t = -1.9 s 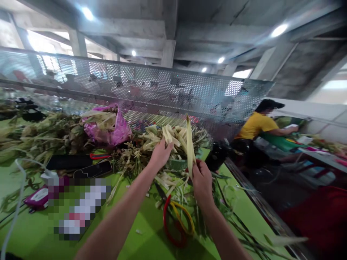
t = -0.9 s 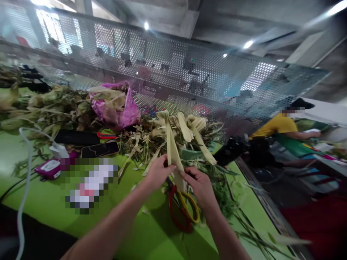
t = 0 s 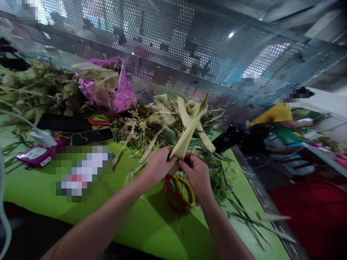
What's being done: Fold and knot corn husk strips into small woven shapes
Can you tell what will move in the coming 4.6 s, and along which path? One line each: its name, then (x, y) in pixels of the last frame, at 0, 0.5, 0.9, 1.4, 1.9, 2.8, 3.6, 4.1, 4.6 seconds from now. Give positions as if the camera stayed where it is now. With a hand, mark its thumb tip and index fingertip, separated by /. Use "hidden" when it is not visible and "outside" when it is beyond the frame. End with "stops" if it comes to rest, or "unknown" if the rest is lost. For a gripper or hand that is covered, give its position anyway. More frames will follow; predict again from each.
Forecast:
pale corn husk strips: (188, 135) (190, 138) (193, 138) (193, 135) (191, 138) (86, 81) (202, 138) (196, 138) (192, 137)
left hand: (174, 157)/(176, 155) (174, 157)/(174, 160) (175, 158)/(175, 160) (179, 156)/(175, 161) (177, 150)/(175, 156) (118, 120)/(117, 124) (179, 153)/(177, 157) (182, 155)/(180, 156) (179, 158)/(180, 159)
right hand: (179, 161)/(179, 160) (180, 162)/(179, 161) (180, 162)/(179, 161) (183, 160)/(182, 155) (185, 155)/(186, 157) (227, 150)/(227, 151) (183, 159)/(185, 156) stops

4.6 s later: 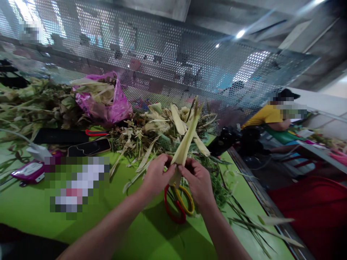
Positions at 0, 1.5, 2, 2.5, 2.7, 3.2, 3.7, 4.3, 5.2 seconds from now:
pale corn husk strips: (185, 143) (167, 140) (155, 128) (193, 142) (190, 142) (187, 142) (185, 141) (191, 145) (191, 150)
left hand: (174, 164)/(175, 165) (148, 143)/(146, 146) (156, 144)/(154, 151) (173, 161)/(175, 167) (173, 159)/(176, 166) (175, 162)/(179, 164) (174, 168)/(175, 164) (176, 163)/(178, 167) (174, 161)/(173, 164)
right hand: (179, 166)/(179, 162) (216, 170)/(217, 170) unknown

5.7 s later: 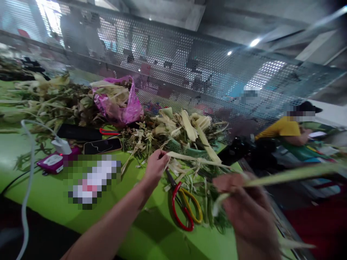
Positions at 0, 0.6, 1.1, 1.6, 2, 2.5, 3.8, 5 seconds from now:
pale corn husk strips: (266, 181) (226, 152) (194, 145) (192, 146) (190, 145) (172, 143) (176, 144) (173, 152)
left hand: (172, 155)/(169, 159) (175, 158)/(176, 163) (179, 167)/(187, 166) (187, 169)/(188, 167) (187, 167)/(190, 167) (179, 156)/(182, 156) (180, 157)/(182, 156) (185, 170)/(183, 171)
right hand: (242, 190)/(237, 188) (210, 175)/(209, 169) (185, 169)/(185, 164) (187, 171)/(189, 165) (185, 173)/(184, 169) (183, 171)/(185, 167) (183, 172)/(177, 167) (166, 181)/(164, 176)

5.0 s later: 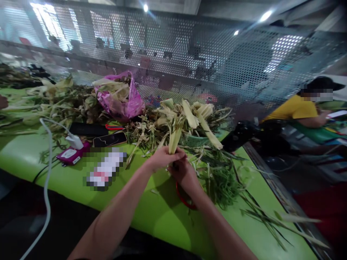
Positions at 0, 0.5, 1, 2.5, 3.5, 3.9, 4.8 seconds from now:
pale corn husk strips: (175, 140) (170, 142) (194, 155) (195, 150) (197, 153) (198, 155) (166, 130)
right hand: (170, 167)/(169, 163) (195, 152)/(193, 150) (202, 152)/(203, 147) (210, 149)/(208, 151) (207, 150)/(208, 143) (217, 149)/(219, 146) (176, 160)/(176, 157)

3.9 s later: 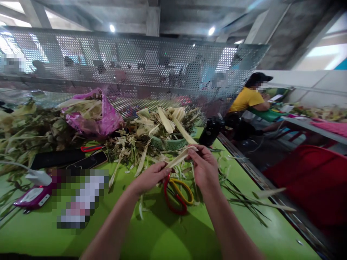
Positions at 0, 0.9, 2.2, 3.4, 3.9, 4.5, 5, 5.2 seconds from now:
pale corn husk strips: (176, 160) (141, 141) (135, 141) (108, 122) (108, 121) (107, 120) (107, 121) (117, 123)
red and yellow handled scissors: (175, 189) (175, 189) (175, 189) (166, 188) (179, 190) (165, 186) (187, 167) (200, 168)
left hand: (173, 169)/(170, 176) (145, 147)/(147, 153) (140, 145)/(143, 151) (117, 139)/(124, 144) (118, 140)/(124, 145) (118, 139)/(124, 145) (118, 139)/(124, 145) (124, 140)/(129, 146)
right hand: (189, 150)/(191, 147) (156, 169)/(157, 166) (157, 171)/(156, 172) (161, 179)/(158, 170) (187, 197)/(176, 180) (177, 190)/(163, 178) (188, 178)/(182, 159) (202, 178)/(193, 158)

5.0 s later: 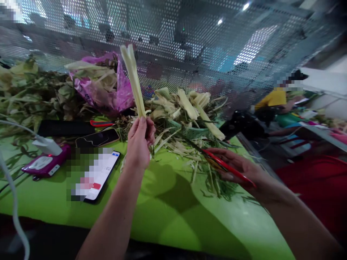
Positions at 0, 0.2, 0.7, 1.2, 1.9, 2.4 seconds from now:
pale corn husk strips: (136, 88) (147, 94) (210, 130) (214, 131) (207, 135) (175, 119)
red and yellow handled scissors: (217, 160) (238, 164) (234, 170) (235, 174) (304, 197) outside
left hand: (147, 115)/(151, 124) (153, 118)/(156, 126) (207, 153)/(207, 164) (205, 155)/(207, 165) (196, 152)/(196, 162) (170, 137)/(173, 145)
right hand: (222, 173)/(210, 150) (246, 177)/(226, 151) (261, 189)/(223, 166) (270, 195)/(223, 167) outside/(298, 199) unknown

